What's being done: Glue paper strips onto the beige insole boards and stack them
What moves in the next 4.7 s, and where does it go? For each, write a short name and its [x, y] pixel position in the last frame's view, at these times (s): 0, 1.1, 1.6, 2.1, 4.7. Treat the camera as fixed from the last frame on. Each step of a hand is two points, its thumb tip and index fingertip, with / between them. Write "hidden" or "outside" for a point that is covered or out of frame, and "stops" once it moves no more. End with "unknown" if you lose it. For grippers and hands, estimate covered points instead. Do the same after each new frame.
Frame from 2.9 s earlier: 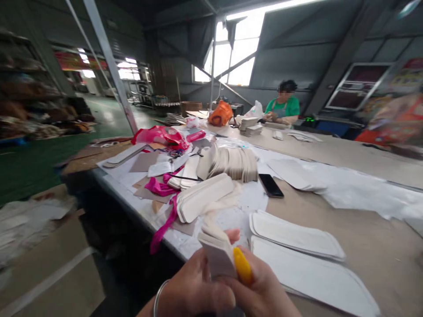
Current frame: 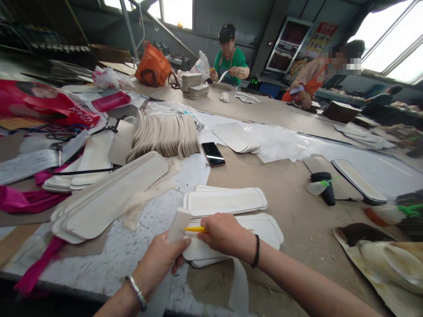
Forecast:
yellow-handled glue brush: [197, 230] [270, 230] [270, 232] [305, 246] [278, 243]
bundle of paper strips: [171, 251] hidden [176, 239] [170, 258] [111, 277]
beige insole board: [231, 238] [231, 238] [227, 242] [231, 245] [159, 208]
single paper strip: [238, 277] [216, 242] [216, 240] [228, 240] [159, 208]
right hand: [199, 236]/[205, 235] [268, 238]/[270, 238] [271, 243]/[272, 242] [282, 241]/[287, 254] [285, 220]/[265, 222]

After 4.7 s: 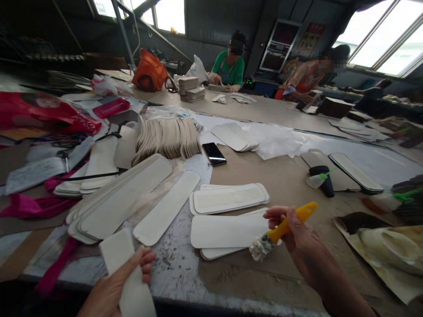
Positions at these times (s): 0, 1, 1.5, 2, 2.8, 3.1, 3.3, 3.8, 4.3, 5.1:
yellow-handled glue brush: [283, 230] [293, 233] [325, 224] [314, 238] [256, 255] [245, 250] [253, 247] [330, 256] [336, 257] [237, 259]
bundle of paper strips: [128, 273] [186, 244] hidden hidden [179, 278] [180, 274] [186, 263] [190, 254] [189, 266] [200, 305]
left hand: [150, 254]/[149, 250] [203, 239]/[196, 251] unknown
right hand: [287, 208]/[269, 213] [287, 225]/[286, 229] [310, 216]/[307, 221] [303, 230]/[299, 231] [244, 245]/[244, 246] [240, 240]/[241, 243] [250, 238]/[249, 241] [322, 246]/[318, 248] [319, 245]/[316, 246] [209, 268]/[217, 270]

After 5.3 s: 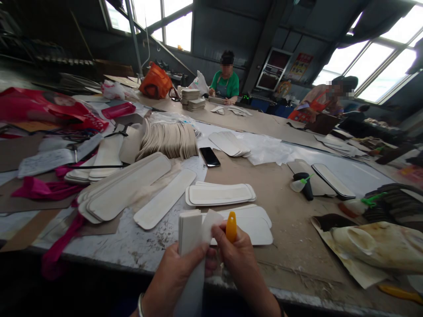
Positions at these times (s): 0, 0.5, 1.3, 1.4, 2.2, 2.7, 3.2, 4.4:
yellow-handled glue brush: [231, 228] [268, 216] [202, 217] [201, 219] [264, 229] [263, 228] [284, 231] [256, 212]
bundle of paper strips: [190, 260] [167, 252] [174, 237] [179, 237] [182, 230] [185, 227] [185, 226] [142, 245]
beige insole board: [243, 232] [243, 232] [243, 232] [243, 232] [243, 232] [243, 232] [235, 228] [159, 190]
single paper strip: [208, 232] [251, 270] [238, 262] [239, 263] [220, 238] [219, 237] [222, 238] [159, 190]
left hand: [214, 241]/[213, 246] [190, 236]/[185, 244] [197, 223]/[191, 231] [200, 222]/[193, 233] [201, 227]/[189, 234] [202, 227]/[189, 239] [200, 230]/[187, 239] [171, 235]/[164, 242]
right hand: [210, 226]/[213, 236] [246, 221]/[249, 228] [203, 223]/[205, 225] [203, 225]/[204, 226] [262, 232]/[264, 235] [262, 232]/[262, 233] [277, 230]/[279, 240] [261, 195]/[247, 210]

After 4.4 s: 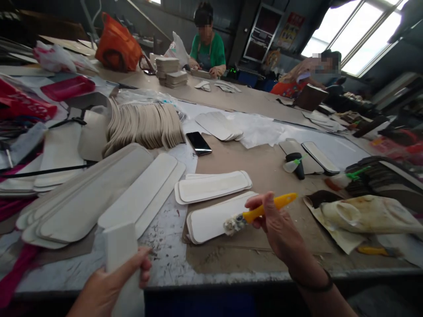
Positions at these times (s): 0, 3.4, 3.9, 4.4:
yellow-handled glue brush: [260, 211] [383, 220] [408, 228] [338, 236]
right hand: [267, 193]/[248, 207] [368, 213]/[365, 215] [389, 219]/[385, 221] [334, 226]/[328, 228]

